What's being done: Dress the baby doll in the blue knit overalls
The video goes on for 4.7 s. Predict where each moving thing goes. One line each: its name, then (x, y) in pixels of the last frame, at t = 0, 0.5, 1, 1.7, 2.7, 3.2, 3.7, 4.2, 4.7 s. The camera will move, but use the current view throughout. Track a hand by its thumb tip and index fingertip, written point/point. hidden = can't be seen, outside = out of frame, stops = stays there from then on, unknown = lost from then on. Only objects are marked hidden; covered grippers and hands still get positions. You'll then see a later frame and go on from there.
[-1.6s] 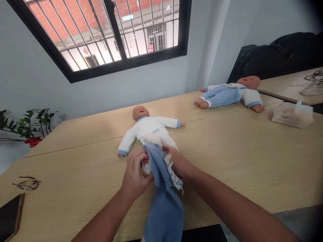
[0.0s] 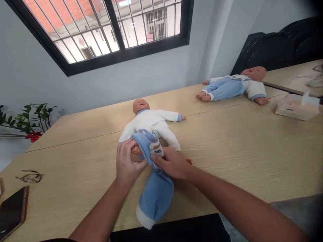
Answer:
baby doll in white top: (149, 126) (152, 133) stops
blue knit overalls: (155, 172) (164, 146) (164, 164) (156, 159) (161, 160) (165, 159) (158, 160) stops
left hand: (145, 153)/(138, 143) (145, 177)/(137, 168) (150, 205)/(147, 201) (141, 128)/(150, 127) (154, 130)/(155, 129) (169, 145)/(169, 143) (160, 144)/(163, 140) (158, 134)/(163, 135) (163, 145)/(167, 135)
right hand: (151, 153)/(152, 161) (176, 119)/(175, 123) (168, 135)/(164, 127) (166, 136)/(162, 134) (162, 139)/(160, 138) (168, 131)/(169, 132) (164, 148)/(159, 144) (164, 150)/(155, 141) (164, 146)/(158, 138)

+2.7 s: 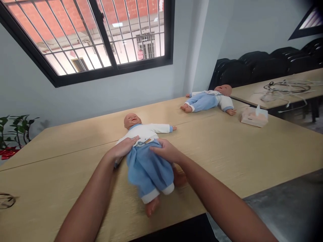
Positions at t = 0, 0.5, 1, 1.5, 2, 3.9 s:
blue knit overalls: (149, 168) (152, 166) (146, 167) (145, 165) (146, 166) (156, 177)
left hand: (141, 140)/(143, 139) (155, 153)/(155, 151) (147, 153)/(151, 148) (145, 143)/(150, 144) (149, 154)/(154, 144) (155, 194)/(156, 181)
right hand: (149, 148)/(147, 147) (154, 141)/(155, 141) (150, 156)/(147, 152) (150, 157)/(143, 150) (149, 154)/(145, 147) unknown

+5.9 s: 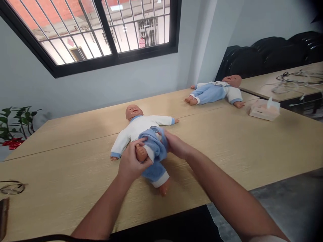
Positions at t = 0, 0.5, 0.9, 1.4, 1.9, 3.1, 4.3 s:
baby doll in white top: (144, 134) (144, 134) (146, 133) (146, 134) (144, 134) (143, 141) (144, 146)
blue knit overalls: (155, 153) (160, 144) (160, 145) (161, 147) (157, 147) (159, 151) (153, 155)
left hand: (148, 156)/(144, 144) (157, 162)/(155, 155) (167, 166)/(165, 155) (146, 143)/(143, 139) (139, 139)/(142, 140) (145, 170)/(150, 156) (143, 163)/(137, 151)
right hand: (156, 130)/(148, 134) (168, 122)/(166, 124) unknown

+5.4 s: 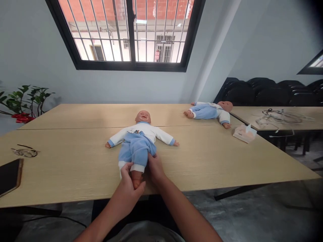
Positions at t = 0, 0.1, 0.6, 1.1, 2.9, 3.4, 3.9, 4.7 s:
baby doll in white top: (139, 140) (138, 140) (139, 144) (142, 143) (152, 138) (154, 137) (152, 139) (149, 137)
blue knit overalls: (136, 149) (136, 150) (133, 154) (139, 154) hidden hidden (155, 145) (155, 144)
left hand: (143, 181)/(132, 165) (138, 179)/(129, 165) (102, 185)/(107, 175) (129, 205)/(130, 182) (142, 141)/(160, 148) (137, 153)/(155, 163) (152, 166)/(162, 174) (145, 166)/(141, 153)
right hand: (146, 151)/(145, 148) (147, 152)/(146, 150) (156, 149)/(158, 150) (138, 173)/(146, 160) unknown

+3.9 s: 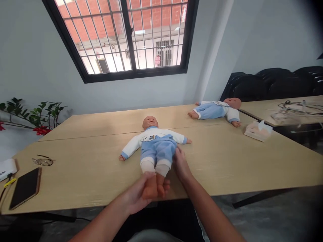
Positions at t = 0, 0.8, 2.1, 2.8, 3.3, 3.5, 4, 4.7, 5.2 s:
left hand: (154, 171)/(165, 179) (148, 171)/(145, 158) (144, 141)/(146, 136) (143, 141)/(144, 141) (139, 139)/(141, 136) (140, 138)/(138, 137) (142, 137)/(144, 142) (139, 141)/(138, 140) (138, 142)/(137, 141)
right hand: (172, 147)/(173, 142) (168, 153)/(173, 141) (148, 138)/(149, 139) (159, 134)/(154, 135) (144, 138)/(143, 135) (144, 136)/(146, 136) (147, 130)/(147, 131) (147, 135)/(148, 137) (149, 136)/(147, 136)

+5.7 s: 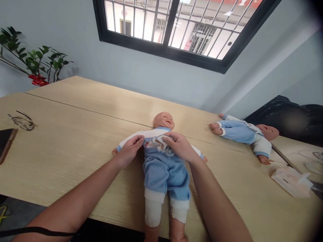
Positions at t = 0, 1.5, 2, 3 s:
blue knit overalls: (166, 169) (157, 173) (158, 170) (158, 170)
left hand: (145, 137)/(146, 141) (144, 141)/(145, 140) (143, 141)/(144, 137) (143, 143)/(142, 139)
right hand: (163, 137)/(161, 140) (147, 146)/(146, 136) (154, 138)/(153, 136) (158, 139)/(157, 138)

